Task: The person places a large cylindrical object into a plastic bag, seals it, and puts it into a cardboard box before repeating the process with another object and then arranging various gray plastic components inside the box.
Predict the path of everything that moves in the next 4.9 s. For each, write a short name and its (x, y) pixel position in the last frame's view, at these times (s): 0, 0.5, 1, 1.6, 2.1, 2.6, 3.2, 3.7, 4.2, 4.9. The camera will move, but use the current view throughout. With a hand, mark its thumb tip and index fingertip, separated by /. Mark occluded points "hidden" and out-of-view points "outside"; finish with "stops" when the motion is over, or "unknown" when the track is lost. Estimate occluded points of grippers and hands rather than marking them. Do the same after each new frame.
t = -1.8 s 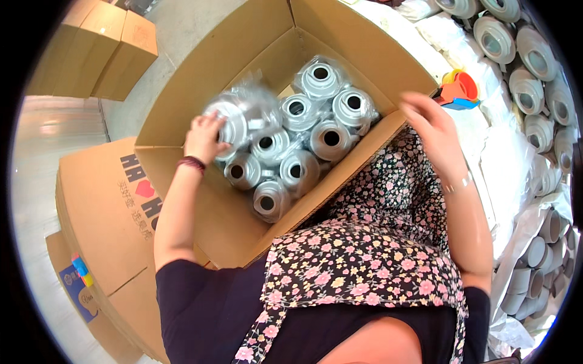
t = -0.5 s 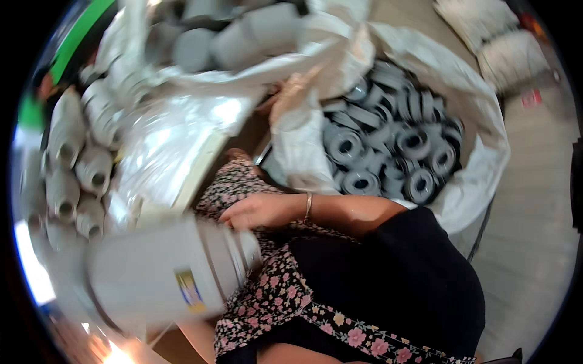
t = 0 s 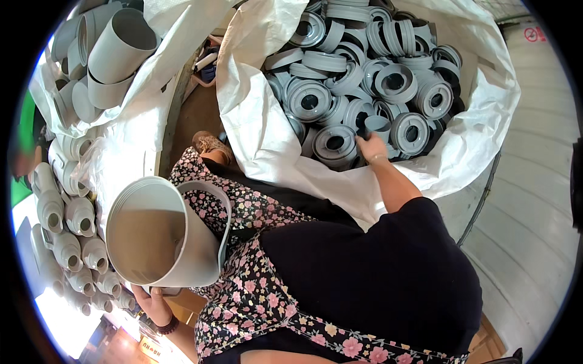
gray thermos jug: (169, 237) (183, 232) (166, 254) (140, 255) (158, 253) (121, 302) (121, 302) (128, 294) (128, 314) (193, 361)
round gray thermos base: (375, 130) (206, 138) (156, 205) (119, 198) (126, 230) (122, 229) (117, 227) (94, 243) (97, 259) hidden
clear plastic bag: hidden hidden hidden hidden (94, 142) (82, 264) (99, 200) (117, 246) (126, 267) (199, 360)
left hand: (154, 287)/(137, 267) (181, 293)/(167, 283) (186, 281)/(173, 277) (171, 262)/(160, 258) (160, 284)/(161, 273) (99, 271)/(85, 265) (98, 238)/(101, 233) (201, 295)/(196, 291) (171, 294)/(171, 293) outside
right hand: (354, 141)/(364, 142) (204, 118)/(191, 86) (159, 267)/(122, 219) (109, 231)/(106, 209) (98, 136)/(103, 114) (79, 261)/(88, 265) (157, 182)/(162, 176) (155, 256)/(151, 247) (179, 259)/(173, 247) (171, 350)/(160, 359)

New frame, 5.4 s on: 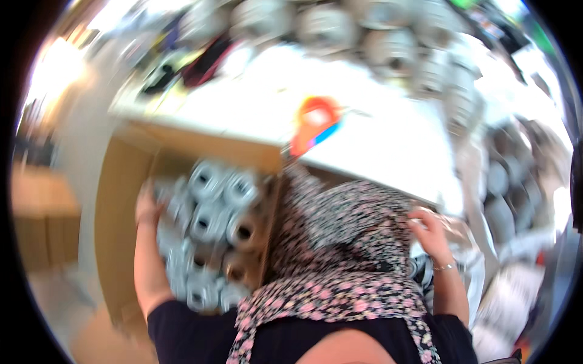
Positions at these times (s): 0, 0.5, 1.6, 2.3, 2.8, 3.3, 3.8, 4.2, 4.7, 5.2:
gray thermos jug: (173, 214) (167, 195) (164, 243) hidden hidden hidden hidden hidden hidden hidden
clear plastic bag: (173, 214) (167, 195) (166, 243) hidden hidden hidden hidden hidden hidden hidden
gray thermos jug: hidden hidden outside (276, 172) (378, 227) (391, 224) (339, 185) (321, 176) (403, 224) (425, 240)
round gray thermos base: hidden hidden hidden hidden hidden hidden hidden (428, 275) (406, 266) (461, 238)
white woven sack of thermos bases: (442, 264) (442, 264) (442, 264) (442, 264) (446, 270) (450, 276) (477, 276) (454, 271) (445, 257) (445, 257)
left hand: (166, 200)/(151, 179) (155, 190)/(143, 177) (174, 244)/(158, 225) (289, 184)/(296, 153) (393, 244)/(355, 227) (365, 227)/(359, 200) (287, 206)/(288, 195) (293, 194)/(282, 179) (386, 226)/(383, 205) (373, 258)/(374, 238)
right hand: (411, 225)/(410, 217) (443, 198)/(442, 196) (384, 12)/outside (385, 276)/(403, 254) (467, 226)/(457, 227) (446, 253)/(443, 262) (390, 223)/(389, 228) (418, 185)/(420, 185) (412, 269)/(420, 269) (455, 278)/(471, 244)

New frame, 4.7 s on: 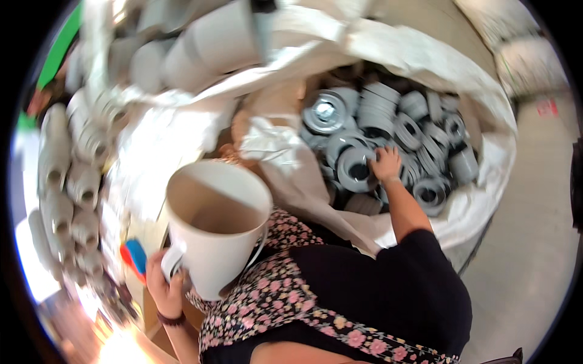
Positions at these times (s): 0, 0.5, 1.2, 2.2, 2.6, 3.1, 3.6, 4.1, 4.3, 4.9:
gray thermos jug: (217, 227) (178, 288) (152, 305) (153, 265) (114, 299) (114, 299) (132, 289) outside (171, 344) (184, 320)
round gray thermos base: (358, 169) (200, 253) (128, 270) (127, 242) (126, 237) (124, 229) (108, 225) hidden hidden hidden
clear plastic bag: hidden hidden (104, 259) (130, 173) (67, 248) (98, 194) (119, 243) outside (172, 337) (189, 318)
left hand: (181, 272)/(170, 256) (198, 300)/(185, 287) (169, 287)/(164, 280) (165, 301)/(166, 291) (99, 263)/(90, 258) (100, 235)/(102, 232) (230, 313)/(228, 313) outside (185, 339)/(175, 347) (179, 314)/(176, 318)
right hand: (370, 163)/(379, 153) (261, 292)/(213, 252) (153, 285)/(133, 245) (140, 166)/(143, 157) (82, 231)/(85, 236) (168, 174)/(177, 177) (193, 295)/(187, 291) (148, 346)/(132, 350) (149, 299)/(138, 299) (225, 190)/(214, 166)

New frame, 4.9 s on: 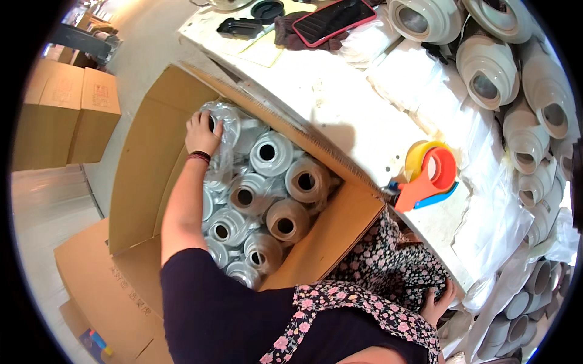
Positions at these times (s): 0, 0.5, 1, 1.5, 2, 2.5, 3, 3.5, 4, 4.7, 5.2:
gray thermos jug: (220, 136) (219, 132) (256, 138) hidden hidden hidden hidden hidden hidden hidden hidden
clear plastic bag: (222, 141) (218, 132) (256, 138) hidden hidden hidden hidden hidden hidden hidden hidden
stack of gray plastic cups: hidden hidden (500, 328) (500, 321) (464, 316) (449, 279) (433, 250) (343, 235) (204, 173) hidden hidden
stack of gray plastic cups: hidden hidden (523, 297) (523, 297) (523, 297) (519, 286) (505, 305) (506, 320) (402, 339) hidden hidden
stack of gray plastic cups: hidden hidden hidden hidden hidden (540, 281) (540, 281) (540, 281) (540, 281) (529, 278) (524, 282)
left hand: (226, 120)/(214, 110) (235, 124)/(228, 111) (261, 163)/(257, 146) (466, 349)/(492, 353) (490, 327)/(508, 324) (462, 306)/(474, 299) (446, 293)/(462, 279) (346, 315)/(367, 284) (199, 223)/(209, 207) (465, 264)/(487, 235) (508, 319)/(524, 320)
right hand: (432, 291)/(448, 282) (425, 290)/(443, 280) (501, 338)/(513, 332) (498, 349)/(508, 336) (511, 330)/(515, 328) (518, 298)/(520, 298) (528, 306)/(521, 296) (526, 322)/(521, 312) (480, 344)/(496, 309) (517, 301)/(520, 300) (513, 303)/(515, 300)

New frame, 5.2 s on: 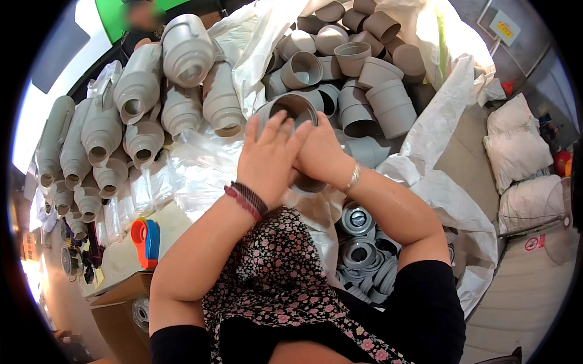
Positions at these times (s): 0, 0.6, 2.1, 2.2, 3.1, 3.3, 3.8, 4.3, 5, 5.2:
open cardboard box: (123, 318) (123, 318) (157, 348) (163, 354) (229, 351) stops
stack of gray plastic cups: (290, 123) (286, 142) hidden hidden hidden hidden hidden hidden hidden hidden
stack of gray plastic cups: (380, 75) (367, 64) (151, 275) (137, 294) outside outside hidden hidden hidden hidden
gray plastic cup: hidden hidden hidden hidden hidden hidden (175, 357) (169, 353) (166, 347) (166, 347)
left hand: (294, 165)/(301, 127) (269, 159)/(271, 152) (210, 357)/(205, 354) (224, 359)/(218, 355) outside outside outside outside outside outside
right hand: (290, 150)/(293, 145) (361, 64)/(357, 44) (155, 247)/(151, 251) (138, 267)/(136, 272) (176, 363)/(158, 357) outside/(137, 359) (171, 337)/(170, 343) (180, 362)/(157, 353) (192, 360)/outside (184, 360)/outside

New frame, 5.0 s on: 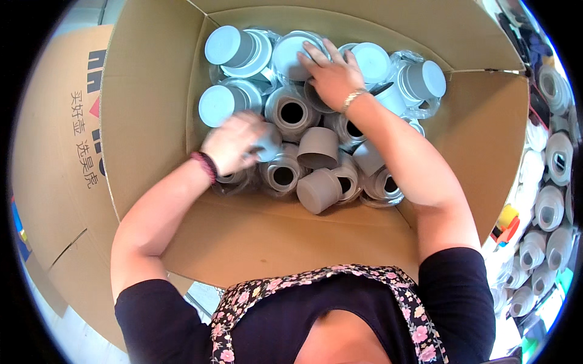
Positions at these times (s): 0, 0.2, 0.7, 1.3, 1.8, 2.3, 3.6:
gray plastic cup: (296, 56) (285, 41) (279, 39) (305, 39) (302, 49) stops
gray plastic cup: (262, 143) (264, 142) (226, 167) stops
gray plastic cup: (319, 96) (319, 96) (319, 96) (296, 112) stops
gray plastic cup: (389, 100) (389, 100) (389, 100) (389, 100) (376, 101) (358, 123) (358, 123)
gray plastic cup: (318, 147) (318, 147) (318, 147) (318, 147) (331, 157) (360, 181) (344, 191)
gray plastic cup: (368, 157) (368, 157) (368, 157) (368, 157) (368, 157) (368, 157) (398, 194)
gray plastic cup: (415, 156) (415, 156) (415, 156) (415, 156) (415, 156) (414, 153) (417, 134)
left hand: (250, 159)/(259, 125) (257, 164)/(274, 144) (266, 93)/(283, 59) (295, 57)/(317, 39) (316, 165)/(335, 146) (333, 217)/(358, 206) (320, 209)/(332, 201)
right hand: (313, 72)/(297, 49) (314, 55)/(296, 34) (319, 61)/(296, 38) (303, 115)/(309, 89) (377, 113)/(375, 92) (410, 156)/(428, 128) (400, 207)/(399, 180)

